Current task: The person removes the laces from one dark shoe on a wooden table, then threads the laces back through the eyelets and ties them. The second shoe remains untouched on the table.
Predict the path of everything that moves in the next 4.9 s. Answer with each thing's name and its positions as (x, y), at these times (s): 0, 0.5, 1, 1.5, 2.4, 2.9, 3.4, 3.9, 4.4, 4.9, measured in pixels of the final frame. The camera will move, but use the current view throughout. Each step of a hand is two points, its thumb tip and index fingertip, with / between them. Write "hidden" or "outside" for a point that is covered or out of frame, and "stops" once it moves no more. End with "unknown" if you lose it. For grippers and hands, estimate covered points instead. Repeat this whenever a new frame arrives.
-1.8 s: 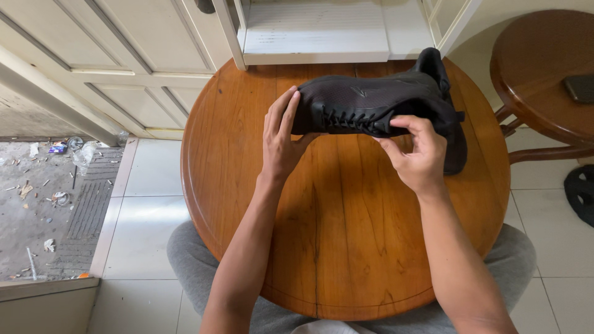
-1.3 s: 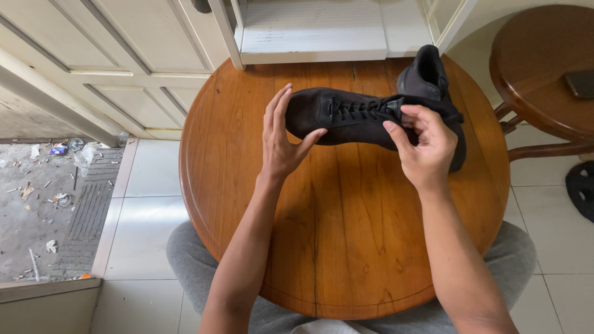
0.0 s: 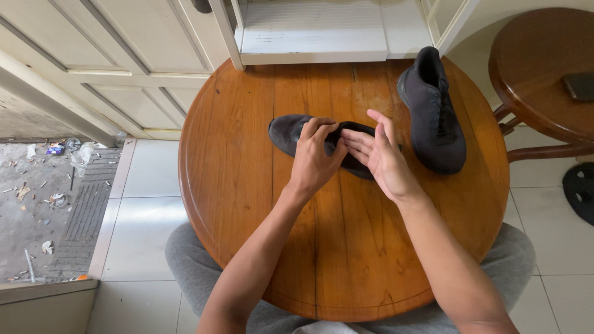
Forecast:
black lace-up sneaker: (332, 144) (338, 147) (344, 151) (346, 127) (374, 105) (376, 108) (363, 106) (353, 109) (357, 114) (356, 114)
left hand: (342, 141)/(336, 125) (339, 140)/(342, 130) (346, 148)/(346, 137) (336, 141)/(331, 126) (343, 140)/(333, 144) (356, 147)/(342, 141) (343, 149)/(340, 134) (334, 140)/(324, 139) (341, 142)/(333, 138) (345, 144)/(340, 125)
right hand: (384, 126)/(368, 111) (378, 138)/(382, 128) (355, 150)/(360, 138) (360, 138)/(359, 127) (357, 144)/(371, 129) (361, 144)/(363, 144) (369, 136)/(379, 140) (350, 141)/(368, 140) (346, 145)/(359, 142) (352, 141)/(371, 145)

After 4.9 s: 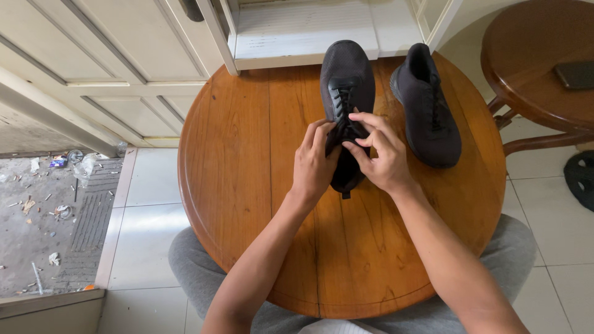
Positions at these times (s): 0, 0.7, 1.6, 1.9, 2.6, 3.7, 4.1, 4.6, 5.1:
black lace-up sneaker: (347, 113) (353, 107) (355, 105) (356, 107) (344, 159) (320, 123) (327, 127) (337, 130) (329, 141)
left hand: (338, 144)/(332, 125) (328, 143)/(328, 136) (331, 145)/(327, 116) (333, 148)/(329, 118) (348, 170)/(331, 122) (309, 153)/(270, 114) (321, 156)/(283, 143) (329, 160)/(313, 158) (323, 137)/(310, 134)
right hand: (344, 141)/(363, 143) (348, 143)/(364, 132) (349, 148)/(363, 148) (349, 147)/(362, 149) (358, 150)/(361, 140) (378, 122)/(380, 106) (348, 145)/(356, 127) (346, 155)/(361, 116) (340, 151)/(349, 123)

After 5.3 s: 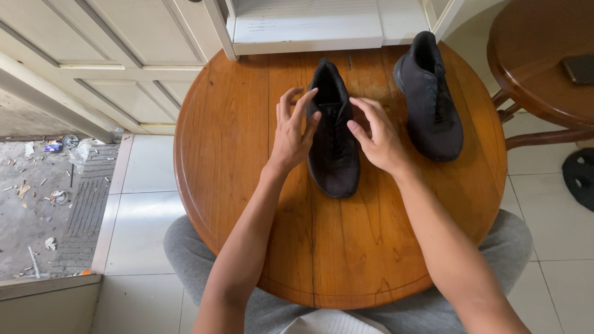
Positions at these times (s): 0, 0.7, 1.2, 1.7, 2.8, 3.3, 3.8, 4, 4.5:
black lace-up sneaker: (332, 130) (330, 150) (339, 165) (330, 143) (334, 142) (319, 129) (312, 122) (320, 122) (320, 121)
black lace-up sneaker: (430, 98) (430, 98) (430, 98) (430, 98) (426, 100) (422, 108) (385, 119) (361, 121) (360, 121)
left hand: (319, 115)/(315, 92) (322, 118)/(323, 118) (326, 123)/(325, 129) (321, 119)/(322, 117) (356, 150)/(316, 101) (331, 138)/(288, 93) (318, 119)/(284, 90) (310, 113)/(295, 90) (325, 124)/(295, 91)
right hand: (347, 122)/(351, 97) (339, 126)/(344, 119) (347, 129)/(353, 130) (335, 123)/(342, 116) (410, 112)/(447, 74) (403, 120)/(445, 79) (369, 132)/(405, 93) (349, 130)/(379, 94) (342, 131)/(376, 89)

